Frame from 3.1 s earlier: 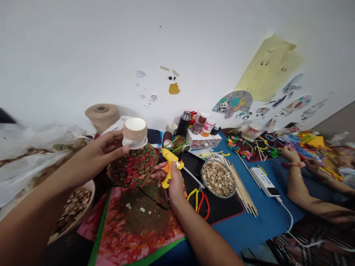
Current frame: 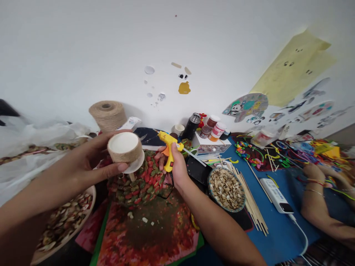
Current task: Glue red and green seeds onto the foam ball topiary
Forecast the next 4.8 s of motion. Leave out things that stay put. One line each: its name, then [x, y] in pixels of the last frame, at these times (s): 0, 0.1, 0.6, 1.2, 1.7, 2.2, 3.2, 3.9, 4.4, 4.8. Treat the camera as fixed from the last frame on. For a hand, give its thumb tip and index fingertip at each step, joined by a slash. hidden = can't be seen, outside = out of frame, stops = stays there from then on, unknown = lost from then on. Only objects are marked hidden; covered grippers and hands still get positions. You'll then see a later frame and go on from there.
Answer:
seed-covered ball topiary with twine-wrapped cup: [135, 172] [136, 172] [132, 174] [128, 173] [134, 168] [134, 165] [132, 170] stops
yellow hot glue gun: [170, 143] [171, 143] [181, 158] [175, 169] [177, 175] [173, 160] [175, 184] [162, 190] [164, 186] [164, 186]
left hand: [129, 163]/[132, 135] [129, 163]/[133, 135] [133, 162]/[140, 134] [129, 160]/[134, 138] [136, 154]/[135, 136] [135, 146]/[133, 134] [139, 153]/[137, 136] [139, 156]/[137, 138] stops
right hand: [173, 140]/[159, 151] [174, 141]/[160, 151] [185, 160]/[170, 166] [179, 171]/[163, 178] [178, 178]/[161, 186] [175, 161]/[159, 170] [174, 189]/[163, 198] [154, 195]/[150, 187] [154, 193]/[150, 183] [155, 192]/[151, 186]

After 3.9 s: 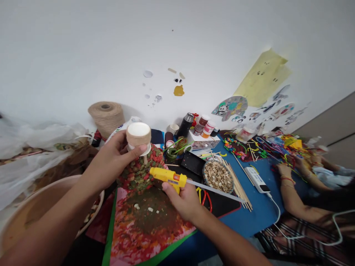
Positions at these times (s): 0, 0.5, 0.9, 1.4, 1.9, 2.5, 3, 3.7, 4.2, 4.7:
right hand: [162, 181]/[157, 176] [161, 180]/[156, 174] [162, 180]/[156, 176] [161, 180]/[157, 179] [161, 179]/[156, 176] [161, 179]/[158, 178] [161, 181]/[156, 177] [162, 180]/[156, 175] [161, 182]/[156, 179] [167, 179]/[165, 186]

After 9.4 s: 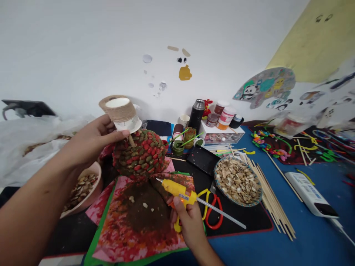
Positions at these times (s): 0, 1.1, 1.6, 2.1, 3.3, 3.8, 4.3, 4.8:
right hand: [174, 194]/[165, 206] [174, 194]/[165, 203] [175, 195]/[165, 205] [174, 196]/[165, 203] [172, 197]/[164, 205] [171, 197]/[165, 205] [170, 199]/[163, 207] [168, 200]/[162, 208]

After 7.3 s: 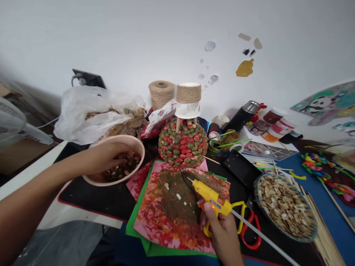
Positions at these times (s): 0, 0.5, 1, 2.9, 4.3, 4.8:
yellow hot glue gun: [211, 197] [211, 197] [210, 197] [207, 197] [207, 198] [203, 196]

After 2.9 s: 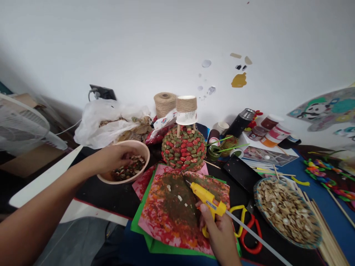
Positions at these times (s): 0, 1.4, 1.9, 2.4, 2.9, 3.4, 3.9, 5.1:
yellow hot glue gun: [207, 198] [207, 200] [203, 198] [204, 198] [211, 198] [213, 193] [210, 194] [195, 184]
small green seed: hidden hidden hidden hidden [172, 187] [198, 200] [197, 204] [170, 173]
right hand: [201, 202]/[195, 207] [200, 203]/[194, 208] [199, 202]/[192, 209] [199, 202]/[193, 207] [206, 203]/[193, 208] [206, 197]/[199, 216] [196, 195]/[195, 201] [191, 190]/[182, 198]

